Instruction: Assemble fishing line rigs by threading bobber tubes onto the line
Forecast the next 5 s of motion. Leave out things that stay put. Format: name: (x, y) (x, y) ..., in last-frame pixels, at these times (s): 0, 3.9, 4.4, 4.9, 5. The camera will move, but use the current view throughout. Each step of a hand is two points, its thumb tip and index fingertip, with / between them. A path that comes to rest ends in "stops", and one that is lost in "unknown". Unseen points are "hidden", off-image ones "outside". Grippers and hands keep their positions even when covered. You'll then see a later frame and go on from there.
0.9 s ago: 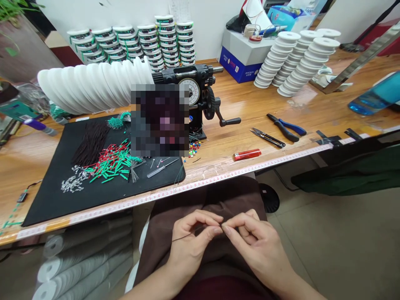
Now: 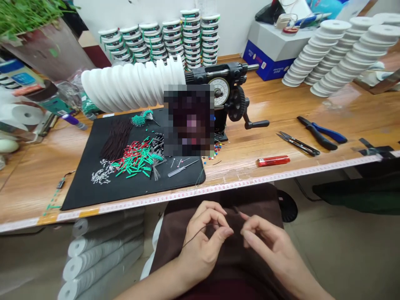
thin dark brown cord: (195, 235) hidden hidden (236, 204) (230, 203)
red cord loop with green bead: hidden hidden hidden (216, 227) (232, 228)
left hand: (232, 226)/(230, 234) (126, 150)/(125, 156) (126, 150)/(126, 155) (222, 215)/(216, 227) (239, 216)/(235, 228)

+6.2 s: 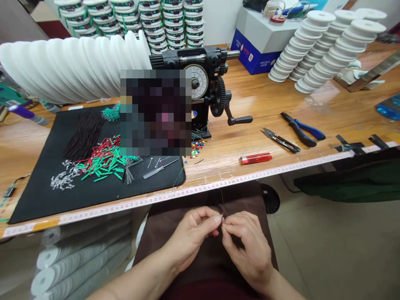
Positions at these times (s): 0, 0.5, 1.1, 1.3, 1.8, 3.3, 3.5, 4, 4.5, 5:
thin dark brown cord: (223, 208) (229, 215) (226, 214) (208, 217) (185, 217) (225, 169) (222, 172) (216, 196) (219, 192) (223, 188)
red cord loop with green bead: (221, 222) (217, 230) (206, 240) (202, 240) (173, 233) (221, 196) (219, 196) (217, 185) (216, 176) (223, 181)
thin green fishing line: hidden hidden hidden hidden hidden (218, 162) (214, 157) (211, 160) (210, 143) (217, 154)
left hand: (226, 218)/(222, 225) (224, 227)/(224, 232) (221, 226)/(213, 233) (213, 231)/(205, 238) (173, 230)/(167, 243) (230, 186)/(230, 189) (228, 187)/(228, 186) (216, 191)/(213, 200) (210, 189)/(220, 184) (222, 185)/(222, 191)
right hand: (227, 225)/(223, 231) (221, 219)/(221, 228) (217, 221)/(215, 232) (211, 201)/(209, 203) (210, 188)/(206, 194) (242, 200)/(235, 200) (231, 181)/(226, 182) (241, 215)/(219, 204) (204, 164)/(204, 170) (222, 193)/(221, 189)

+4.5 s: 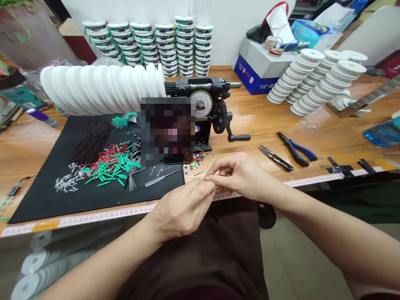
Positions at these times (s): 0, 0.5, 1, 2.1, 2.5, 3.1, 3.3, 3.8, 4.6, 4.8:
red cord loop with green bead: (216, 189) (223, 195) hidden (222, 198) (221, 199) (220, 201) (221, 201) (216, 191) (218, 190) (214, 196)
thin green fishing line: (212, 158) (218, 169) (215, 166) (216, 167) (217, 165) (218, 168) (216, 169) (213, 162) (211, 153) (216, 167)
left hand: (210, 201)/(220, 197) (222, 199)/(221, 205) (212, 203)/(226, 205) (219, 202)/(222, 205) (214, 201)/(224, 202) (221, 203)/(222, 206) (217, 203)/(221, 206) (209, 190)/(214, 196) (210, 196)/(220, 200) (212, 196)/(214, 201)
right hand: (205, 177)/(206, 183) (221, 207)/(220, 202) (225, 187)/(216, 189) (223, 212)/(219, 208) (224, 187)/(218, 192) (222, 210)/(221, 208) (231, 214)/(222, 214) (220, 171)/(220, 174) (204, 179)/(206, 187) (232, 168)/(231, 173)

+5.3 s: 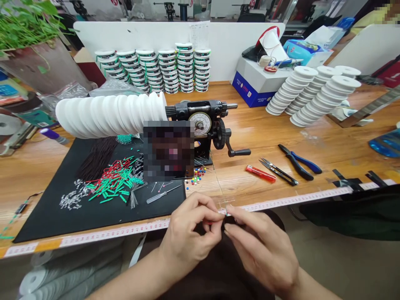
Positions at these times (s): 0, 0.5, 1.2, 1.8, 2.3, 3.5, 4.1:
red cord loop with green bead: (223, 216) (223, 206) hidden hidden (224, 223) (228, 225) (227, 225)
thin green fishing line: (219, 185) (215, 171) (216, 177) (218, 178) (220, 184) (221, 187) (221, 188)
left hand: (217, 217)/(225, 223) (215, 208)/(221, 214) (212, 214)/(221, 214) (224, 217)/(221, 224) (211, 216)/(229, 226) (207, 213)/(229, 224) (211, 214)/(225, 227)
right hand: (235, 225)/(222, 225) (218, 189)/(218, 195) (222, 196)/(216, 200) (232, 215)/(224, 217) (234, 227)/(231, 235) (229, 226)/(226, 231) (228, 230)/(226, 234)

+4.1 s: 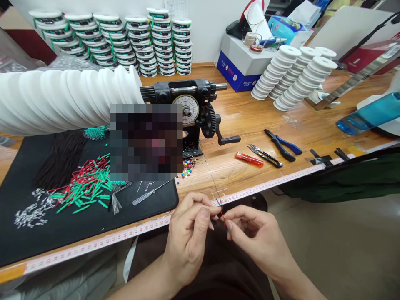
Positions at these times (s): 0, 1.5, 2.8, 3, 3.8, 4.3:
thin dark brown cord: (221, 212) (220, 211) (219, 212) (218, 213) (217, 214) (213, 217)
red cord loop with green bead: (223, 217) (220, 214) (219, 214) (218, 214) (216, 212) (214, 220)
left hand: (205, 210)/(221, 220) (215, 214)/(221, 217) (215, 213)/(218, 216) (218, 214)/(218, 219) (215, 217)/(219, 220) (206, 218)/(212, 217)
right hand: (224, 222)/(221, 226) (222, 219)/(222, 228) (228, 213)/(223, 217) (225, 211)/(222, 216) (221, 218)/(218, 225) (223, 228)/(218, 235)

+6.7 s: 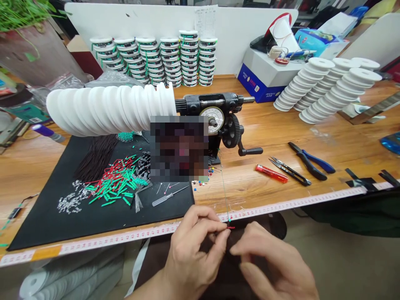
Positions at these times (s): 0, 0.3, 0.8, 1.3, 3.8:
left hand: (221, 230)/(226, 232) (221, 228)/(228, 234) (222, 226)/(221, 240) (225, 225)/(225, 238) unknown
right hand: (241, 253)/(236, 254) (232, 230)/(233, 242) (232, 220)/(227, 218) (238, 211)/(233, 214) unknown

